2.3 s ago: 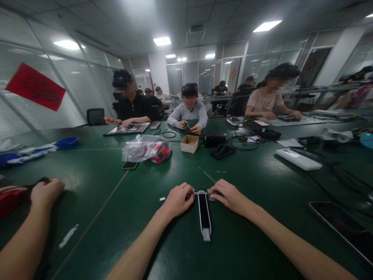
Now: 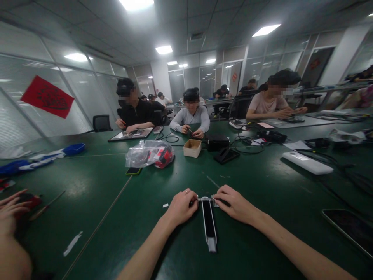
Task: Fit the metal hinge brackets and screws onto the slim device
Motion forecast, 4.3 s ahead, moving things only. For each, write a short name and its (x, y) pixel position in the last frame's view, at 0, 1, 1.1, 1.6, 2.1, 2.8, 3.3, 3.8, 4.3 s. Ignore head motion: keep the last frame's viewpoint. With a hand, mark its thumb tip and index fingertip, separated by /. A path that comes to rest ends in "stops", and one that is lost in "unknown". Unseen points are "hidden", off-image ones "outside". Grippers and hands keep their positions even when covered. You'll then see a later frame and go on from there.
right hand: (217, 201)/(213, 200) (217, 201)/(215, 201) (217, 201)/(215, 201) (217, 201)/(215, 202) (217, 199)/(213, 200) (217, 202)/(215, 201) (218, 199)/(215, 199) (221, 198)/(215, 199) (225, 196)/(216, 197)

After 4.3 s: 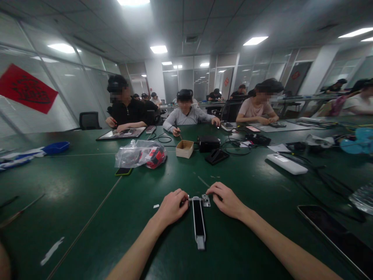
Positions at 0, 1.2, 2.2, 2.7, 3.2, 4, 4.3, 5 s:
left hand: (187, 201)/(188, 202) (182, 195)/(184, 194) (194, 203)/(196, 201) (186, 201)/(187, 201) stops
right hand: (214, 196)/(206, 197) (215, 189)/(213, 191) (200, 201)/(200, 204) (207, 201)/(206, 200) stops

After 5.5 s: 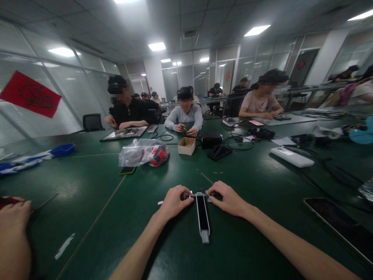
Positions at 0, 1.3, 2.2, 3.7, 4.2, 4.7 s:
slim silver device with black face: (202, 216) (202, 216) (202, 215) (252, 169) (273, 168) hidden
metal hinge bracket: (190, 196) (189, 196) (190, 195) (238, 166) (261, 165) (258, 164)
left hand: (192, 199)/(190, 196) (193, 200)/(191, 196) (193, 200)/(191, 197) (180, 188)/(181, 189) stops
right hand: (210, 197)/(208, 196) (210, 197)/(208, 196) (210, 197)/(209, 196) (250, 171)/(254, 168) (269, 167)/(274, 165) (262, 162)/(260, 163)

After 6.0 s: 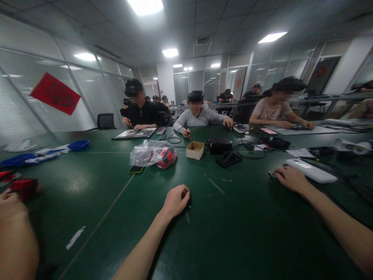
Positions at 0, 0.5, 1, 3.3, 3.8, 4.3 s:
slim silver device with black face: hidden hidden hidden (291, 183) (295, 185) (300, 187)

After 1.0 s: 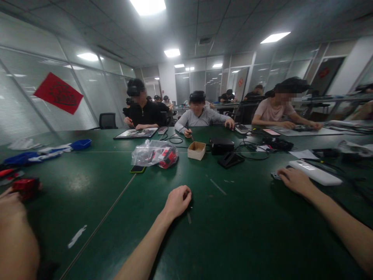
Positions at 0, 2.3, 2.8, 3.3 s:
slim silver device with black face: hidden (294, 185) (298, 187) (303, 190)
right hand: (280, 174)/(278, 174) (274, 166)/(277, 170) unknown

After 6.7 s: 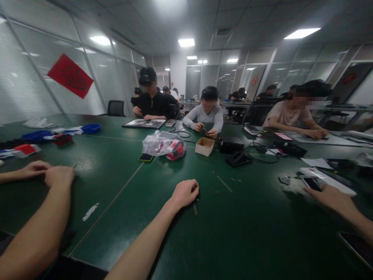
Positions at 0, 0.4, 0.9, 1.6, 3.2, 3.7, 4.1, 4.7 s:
slim silver device with black face: (315, 186) (309, 189) (311, 190) (313, 188) (320, 197) (323, 201) (321, 203) (222, 211)
left hand: (197, 189)/(198, 189) (197, 188)/(198, 190) (198, 188)/(198, 189) (198, 188)/(198, 189) (198, 188)/(198, 190) (198, 189)/(199, 190) (198, 189)/(198, 190) (204, 192)/(204, 189)
right hand: (303, 184)/(313, 196) (304, 190)/(313, 191) (306, 190)/(314, 189) (304, 188)/(312, 189) (315, 187)/(313, 195) (316, 191)/(312, 201) (314, 190)/(313, 201) (211, 199)/(221, 193)

